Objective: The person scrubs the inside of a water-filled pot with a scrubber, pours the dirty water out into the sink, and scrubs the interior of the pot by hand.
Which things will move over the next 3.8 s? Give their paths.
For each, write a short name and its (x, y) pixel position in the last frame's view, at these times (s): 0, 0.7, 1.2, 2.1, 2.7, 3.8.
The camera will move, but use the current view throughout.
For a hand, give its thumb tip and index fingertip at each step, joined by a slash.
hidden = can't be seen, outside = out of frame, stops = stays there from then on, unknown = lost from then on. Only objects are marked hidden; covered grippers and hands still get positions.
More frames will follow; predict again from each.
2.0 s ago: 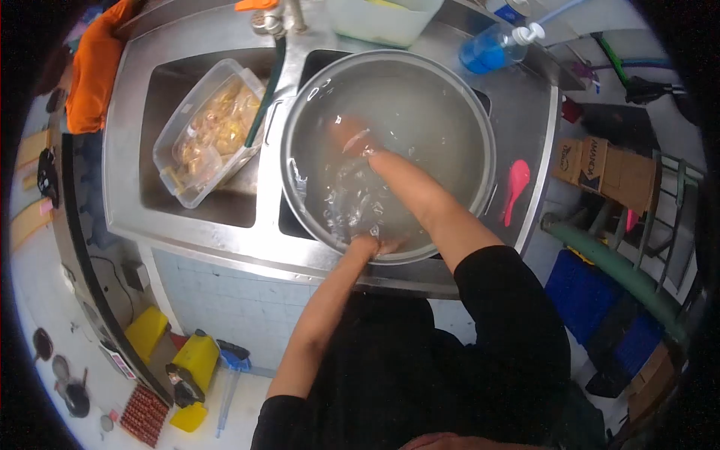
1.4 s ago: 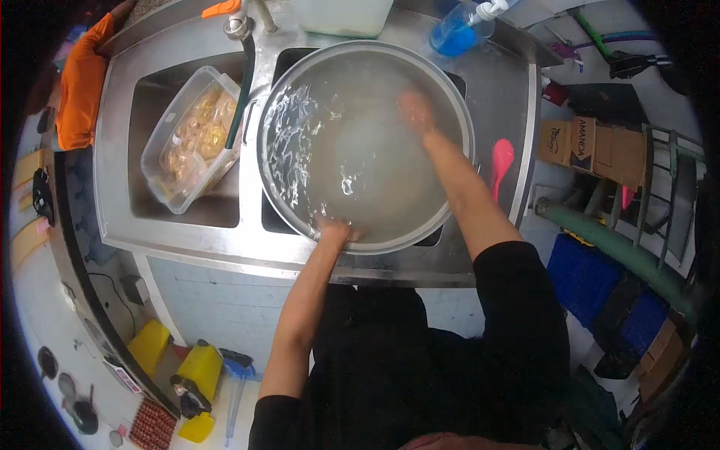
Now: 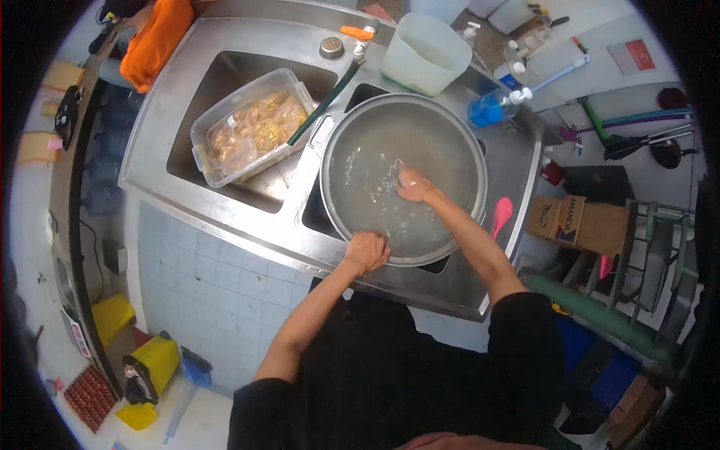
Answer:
large metal pot: (404, 180) (401, 186) (400, 188) (413, 186) (427, 187) (404, 181)
teal scrub brush with red bristles: hidden (543, 150) (540, 114) (502, 178) (514, 138) (514, 138)
left hand: (389, 248)/(379, 245) (373, 257)/(370, 248) (363, 270)/(367, 252) (375, 284)/(371, 254) (380, 244)/(377, 229) (322, 130)/(317, 125)
right hand: (398, 178)/(401, 175) (555, 152)/(558, 148) (546, 128)/(548, 130) (521, 172)/(512, 175) (505, 244)/(506, 244) (476, 228)/(483, 221)

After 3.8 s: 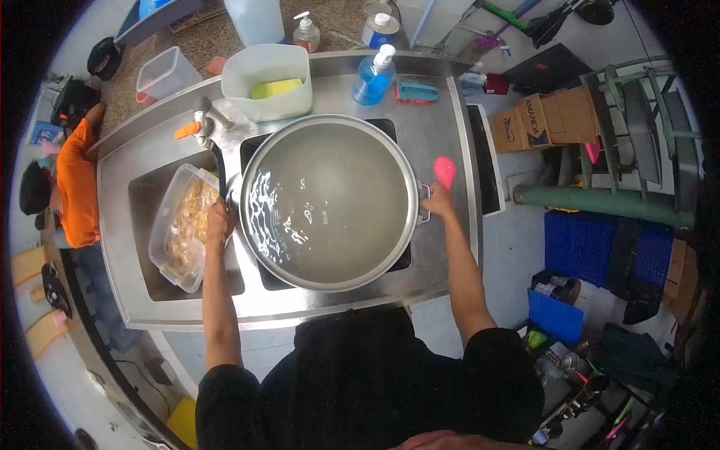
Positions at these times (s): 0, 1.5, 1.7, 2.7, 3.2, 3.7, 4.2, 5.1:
large metal pot: (330, 202) (329, 203) (329, 203) (327, 202) (328, 203) (331, 199) (366, 207) (422, 222)
left hand: (233, 207)/(227, 205) (216, 214)/(212, 200) (229, 220)/(221, 213) (229, 198)/(234, 210) (246, 197)/(240, 209) (235, 198)/(230, 205) (253, 195)/(244, 211) (329, 189)/(315, 200)
right hand: (424, 203)/(430, 192) (434, 187)/(436, 180) (426, 198)/(431, 188) (424, 188)/(424, 197) (412, 193)/(417, 194) (434, 192)/(446, 192) (490, 206)/(505, 207) (532, 242)/(547, 242)

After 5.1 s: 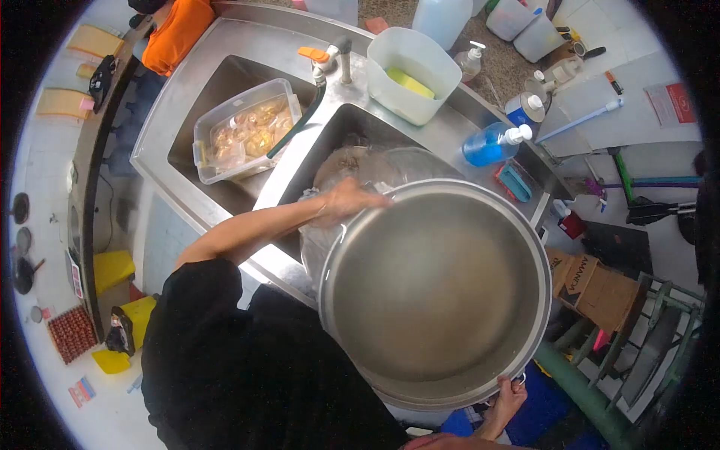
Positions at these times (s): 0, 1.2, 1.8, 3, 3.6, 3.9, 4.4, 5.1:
large metal pot: (435, 294) (430, 286) (414, 268) (329, 218) (382, 271) (375, 269) (359, 234) (375, 214)
left hand: (387, 205)/(367, 203) (379, 193)/(366, 207) (365, 186)/(383, 199) (318, 191)/(351, 205) (274, 146)/(262, 171) (272, 179)/(253, 183) (262, 166)/(242, 176) (305, 146)/(287, 153)
right hand: (502, 379)/(512, 388) (509, 379)/(528, 386) (552, 332)/(555, 329) outside/(158, 42) (528, 342)/(514, 343) (492, 327)/(482, 327) (461, 281)/(463, 287) (454, 260)/(460, 267)

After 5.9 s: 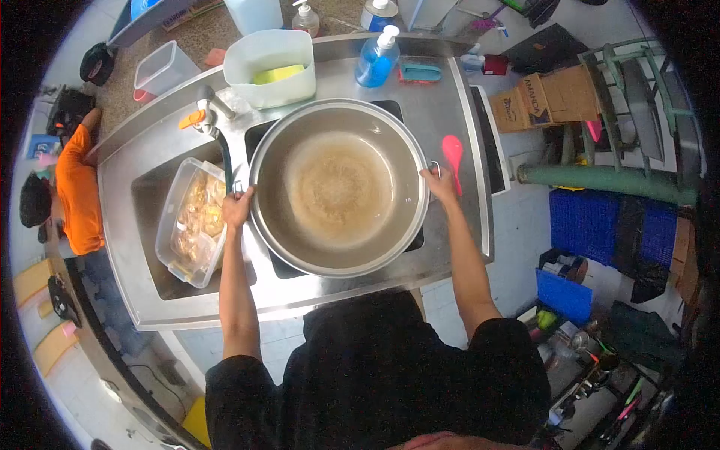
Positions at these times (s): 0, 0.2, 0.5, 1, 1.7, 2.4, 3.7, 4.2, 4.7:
large metal pot: (339, 188) (338, 188) (336, 190) (330, 191) (320, 194) stops
right hand: (421, 172)/(432, 174) (422, 173)/(434, 175) (421, 179)/(435, 177) (370, 219)/(373, 211) (360, 214)/(362, 206) (333, 214)/(330, 199) (328, 230)/(315, 226) (343, 228)/(337, 227) (325, 234)/(315, 228)

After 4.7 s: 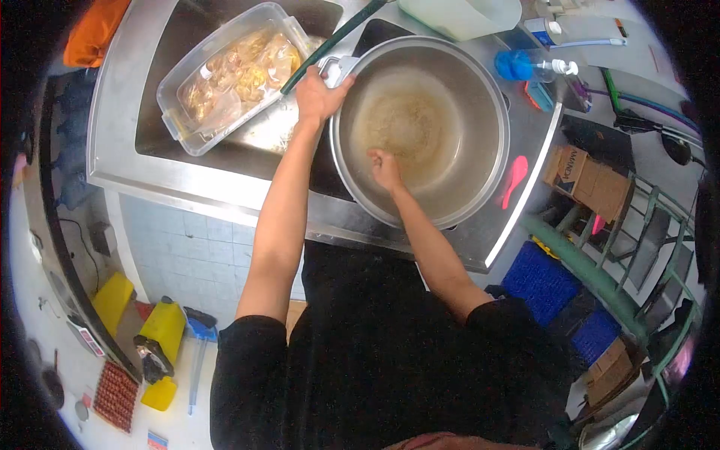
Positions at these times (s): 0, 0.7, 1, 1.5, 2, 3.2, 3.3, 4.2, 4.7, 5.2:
right hand: (373, 166)/(366, 155) (389, 179)/(384, 170) (364, 178)/(368, 173) (361, 177)/(358, 177) (359, 173)/(350, 172) (376, 177)/(365, 168) (382, 184)/(374, 173) (352, 209)/(355, 183) (351, 204)/(350, 183) (354, 193)/(351, 181)

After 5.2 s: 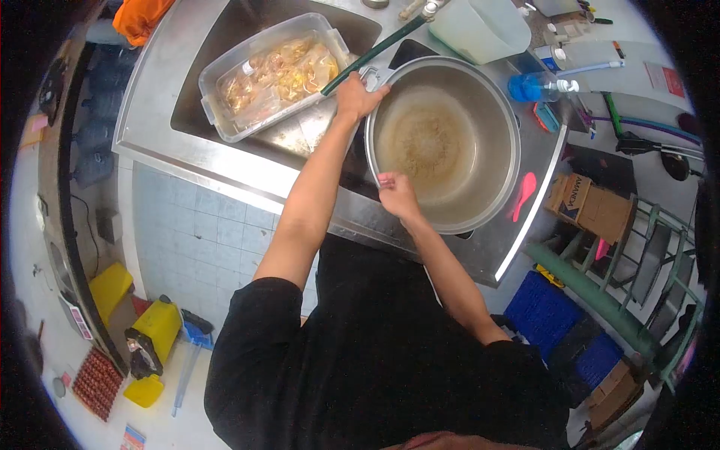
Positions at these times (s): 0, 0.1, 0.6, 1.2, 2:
right hand: (382, 189)/(379, 178) (380, 189)/(375, 179) (349, 186)/(351, 180) (392, 203)/(394, 190) (371, 181)/(385, 188)

